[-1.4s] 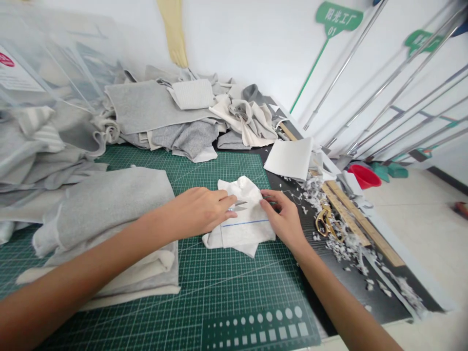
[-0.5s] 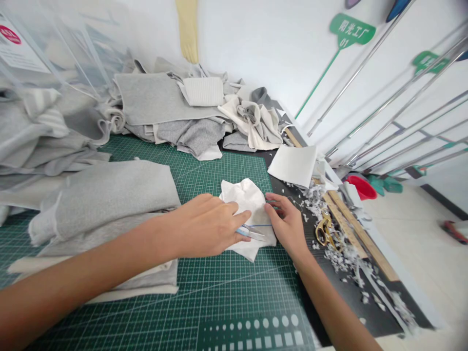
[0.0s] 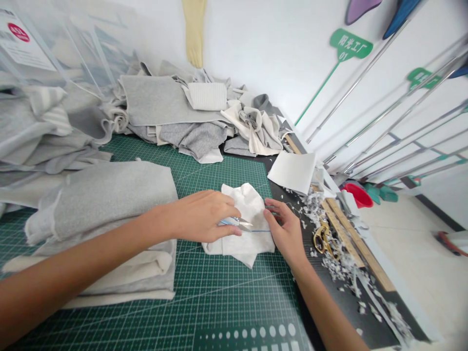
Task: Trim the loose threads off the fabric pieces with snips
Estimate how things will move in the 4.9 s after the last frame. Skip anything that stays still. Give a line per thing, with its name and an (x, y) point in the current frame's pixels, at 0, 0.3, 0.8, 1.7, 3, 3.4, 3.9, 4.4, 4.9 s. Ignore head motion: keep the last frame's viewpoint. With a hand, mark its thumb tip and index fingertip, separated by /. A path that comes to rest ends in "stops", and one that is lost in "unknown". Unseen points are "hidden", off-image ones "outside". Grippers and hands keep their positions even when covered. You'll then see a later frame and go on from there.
blue-handled metal thread snips: (237, 222) (243, 228) (235, 224) (243, 223) (242, 232) (245, 225) (255, 233) (242, 225) (244, 221)
left hand: (241, 234)/(240, 222) (238, 228)/(242, 229) (241, 230)/(242, 222) (243, 229)/(243, 222) (244, 239)/(243, 227) (247, 232)/(247, 218) (255, 250)/(258, 228) (247, 236)/(248, 226) (247, 233)/(248, 218)

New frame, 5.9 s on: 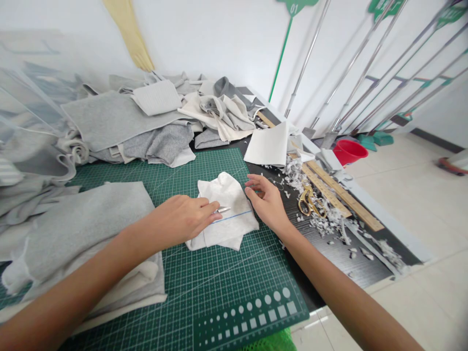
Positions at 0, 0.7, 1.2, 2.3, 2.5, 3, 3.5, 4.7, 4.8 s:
blue-handled metal thread snips: (217, 211) (216, 207) (209, 222) (201, 216) (206, 203) (221, 208) (217, 206) (217, 212) (219, 214)
left hand: (219, 219)/(219, 208) (224, 215)/(222, 203) (208, 230)/(207, 219) (200, 222)/(199, 214) (207, 213)/(206, 200) (224, 217)/(222, 207) (218, 215)/(217, 205) (217, 222)/(215, 212) (219, 223)/(218, 213)

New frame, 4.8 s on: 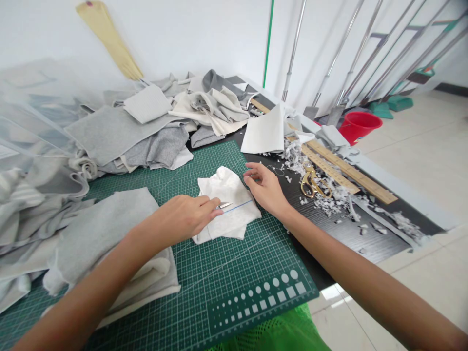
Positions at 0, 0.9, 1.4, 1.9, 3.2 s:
blue-handled metal thread snips: (219, 207) (213, 213) (217, 213) (214, 211) (219, 224)
left hand: (219, 215)/(218, 206) (219, 224)/(221, 207) (216, 219)/(218, 213) (216, 218)/(218, 208) (215, 234)/(219, 220)

